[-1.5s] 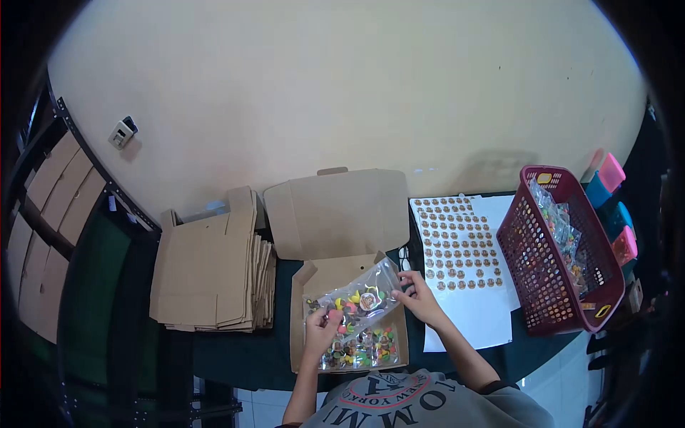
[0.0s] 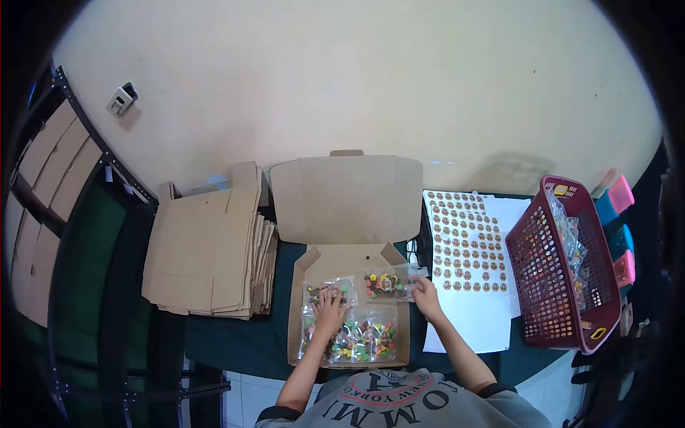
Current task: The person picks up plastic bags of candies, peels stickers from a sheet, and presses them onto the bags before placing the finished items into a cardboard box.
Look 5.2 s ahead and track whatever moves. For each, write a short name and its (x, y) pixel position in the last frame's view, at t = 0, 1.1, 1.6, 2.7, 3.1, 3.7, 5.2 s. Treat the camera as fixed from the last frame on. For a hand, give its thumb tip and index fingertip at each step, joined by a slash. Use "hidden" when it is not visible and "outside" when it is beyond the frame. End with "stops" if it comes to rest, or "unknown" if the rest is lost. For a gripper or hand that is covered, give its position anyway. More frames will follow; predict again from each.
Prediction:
clear bag of colorful candies: (390, 285) (370, 295) (364, 295) stops
clear bag of green, pink and yellow candies: hidden hidden hidden (597, 238) (556, 234) (598, 242) (467, 338)
left hand: (348, 308)/(341, 292) (359, 317)/(352, 298) (402, 339)/(394, 322) (479, 344)/(478, 331) (469, 354)/(463, 347) (516, 335)/(511, 317) (449, 346)/(447, 336)
right hand: (413, 290)/(407, 278) (376, 316)/(379, 303) (506, 328)/(497, 332) (592, 281)/(588, 281) (553, 239)/(547, 246) (603, 250)/(598, 249) (464, 363)/(458, 354)

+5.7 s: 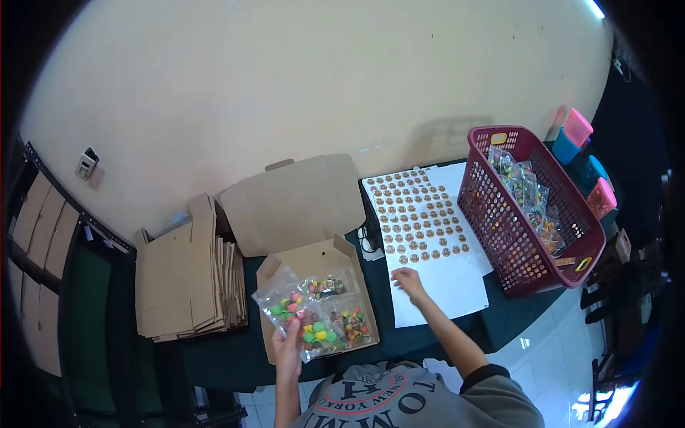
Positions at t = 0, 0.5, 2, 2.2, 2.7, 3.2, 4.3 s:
clear bag of green, pink and yellow candies: (294, 315) (247, 314) (294, 298) (294, 298) (296, 299) stops
round brown logo sticker: (414, 258) (414, 258) (297, 306) (297, 305) (300, 305) (301, 304) (306, 305)
left hand: (293, 321)/(296, 314) (246, 320)/(249, 313) (296, 306)/(301, 298) (296, 305)/(303, 296) (303, 308)/(304, 297) (309, 309)/(306, 295) (310, 310)/(309, 299)
right hand: (393, 273)/(390, 274) (401, 264)/(408, 260) (314, 307)/(316, 297) (312, 306)/(316, 297) (314, 306)/(318, 297) (313, 306)/(318, 297) (320, 302)/(326, 287)

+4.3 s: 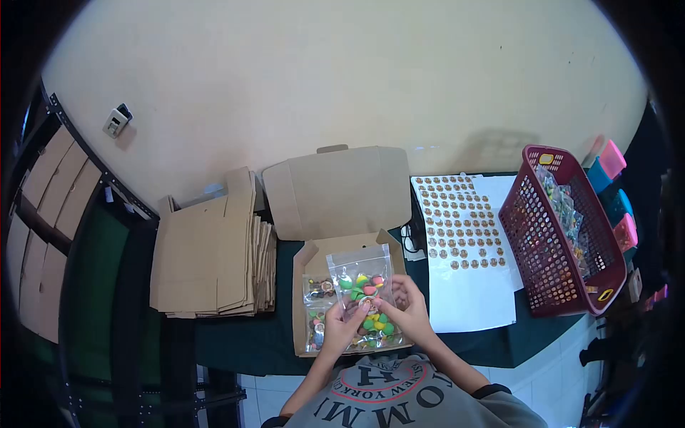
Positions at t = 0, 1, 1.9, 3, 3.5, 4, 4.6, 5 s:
left hand: (365, 308)/(364, 295) (361, 302)/(364, 294) (366, 310)/(365, 294) (367, 313)/(365, 293) (366, 313)/(365, 292) (362, 304)/(363, 294) (336, 285)/(339, 282) (350, 297)/(357, 293)
right hand: (380, 301)/(387, 285) (372, 303)/(375, 288) (376, 301)/(375, 287) (379, 304)/(379, 286) (379, 303)/(377, 289) (373, 307)/(372, 290) (378, 310)/(380, 290) (367, 305)/(375, 299)

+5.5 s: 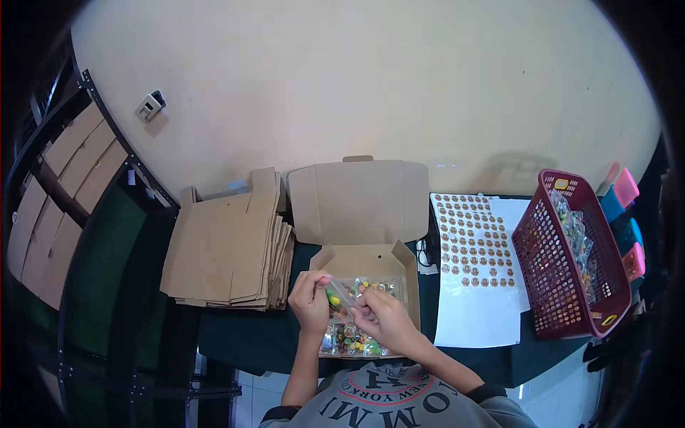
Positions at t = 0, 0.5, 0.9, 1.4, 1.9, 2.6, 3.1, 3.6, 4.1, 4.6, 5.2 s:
clear bag of green, pink and yellow candies: (340, 303) (350, 303) (379, 299) (369, 305) (348, 296) (360, 284) (353, 292) (348, 329) (348, 329) (355, 324) (355, 324)
round brown logo sticker: hidden hidden hidden hidden hidden hidden (352, 290) (348, 327) (348, 331) hidden hidden
left hand: (322, 280)/(326, 278) (333, 278)/(330, 276) (374, 301)/(373, 293) (365, 296)/(366, 295) (325, 273)/(327, 277) (364, 305)/(342, 273) (345, 301)/(347, 294) (345, 334)/(337, 333) (347, 339)/(333, 328) (351, 335)/(334, 321) (461, 320)/(459, 309)
right hand: (355, 315)/(365, 310) (379, 305)/(383, 306) (377, 315)/(384, 296) (376, 304)/(382, 296) (360, 308)/(371, 308) (380, 289)/(380, 291) (367, 306)/(366, 303) (360, 344)/(360, 347) (361, 347)/(370, 347) (481, 295)/(484, 281) (595, 271)/(592, 266)

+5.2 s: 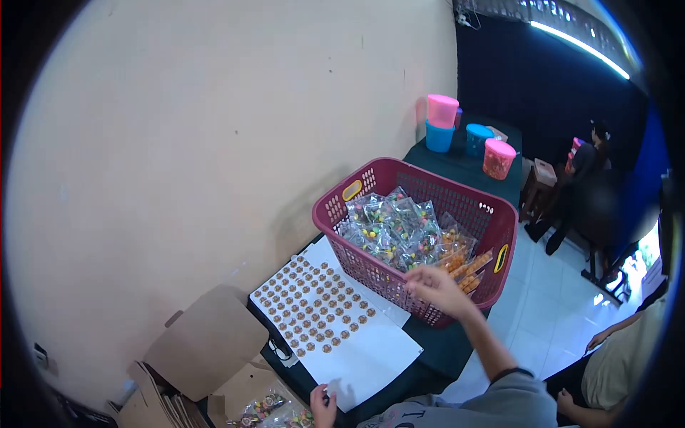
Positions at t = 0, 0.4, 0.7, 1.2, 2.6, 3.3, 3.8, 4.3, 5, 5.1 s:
clear bag of green, yellow and brown candies: (370, 238) (370, 238) (367, 243) (401, 230) (294, 409) (270, 427) outside outside stops
left hand: (333, 394)/(324, 386) (349, 386)/(341, 379) (353, 397)/(346, 392) (347, 397)/(342, 392) (298, 415)/(302, 405) outside/(276, 426) outside outside outside outside
right hand: (410, 286)/(406, 279) (392, 254)/(392, 250) (375, 261)/(383, 258) (416, 242)/(406, 234) (327, 348)/(330, 341) stops

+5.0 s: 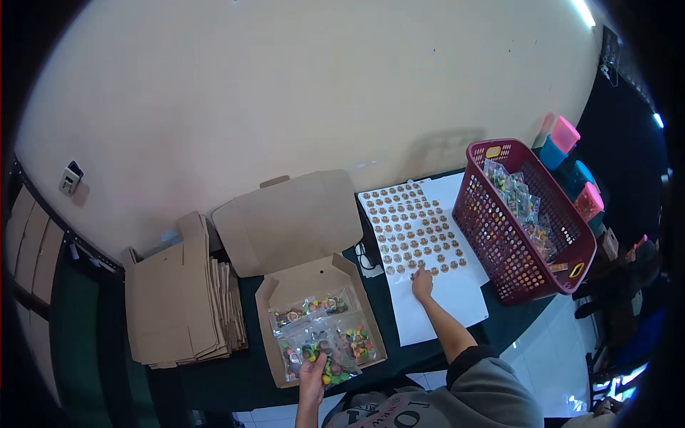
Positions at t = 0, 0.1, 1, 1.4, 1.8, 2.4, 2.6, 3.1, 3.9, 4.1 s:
clear bag of green, yellow and brown candies: (322, 354) (325, 353) (362, 312) (367, 314) (363, 310) (363, 310) (359, 311) (368, 309) (364, 307) (362, 306)
round brown logo sticker: (424, 273) (424, 273) (379, 314) (374, 321) (370, 317) (367, 315) (364, 317) (372, 317) (367, 314) (364, 314)
left hand: (321, 355)/(324, 347) (326, 354)/(327, 346) (355, 318)/(361, 315) (360, 324)/(365, 317) (359, 320)/(363, 318) (362, 316)/(364, 313) (361, 318)/(363, 314) (363, 318)/(365, 313) (357, 319)/(356, 308) (357, 317)/(354, 306)
right hand: (414, 277)/(418, 275) (414, 277)/(418, 274) (387, 314)/(383, 306) (383, 324)/(384, 311) (379, 319)/(382, 308) (376, 319)/(381, 307) (383, 314)/(390, 292) (381, 314)/(383, 302) (376, 310)/(377, 299) (371, 311)/(373, 300)

